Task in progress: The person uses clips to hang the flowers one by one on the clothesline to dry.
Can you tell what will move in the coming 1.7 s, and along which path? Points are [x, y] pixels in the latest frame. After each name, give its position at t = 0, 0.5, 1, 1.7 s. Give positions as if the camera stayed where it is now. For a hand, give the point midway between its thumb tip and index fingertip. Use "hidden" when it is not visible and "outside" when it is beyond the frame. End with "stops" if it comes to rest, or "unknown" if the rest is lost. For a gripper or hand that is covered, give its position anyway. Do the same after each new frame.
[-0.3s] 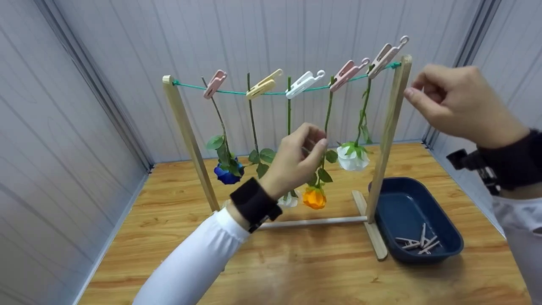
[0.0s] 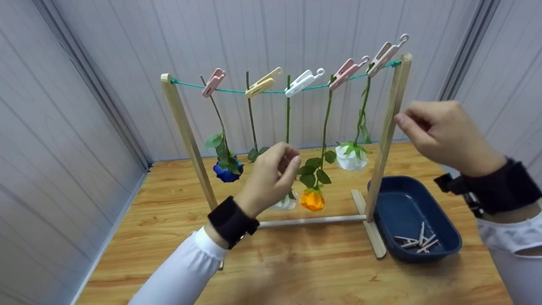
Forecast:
left hand: [296, 158] [258, 179] [204, 190] [211, 204]
right hand: [401, 126] [389, 158] [384, 171] [374, 179]

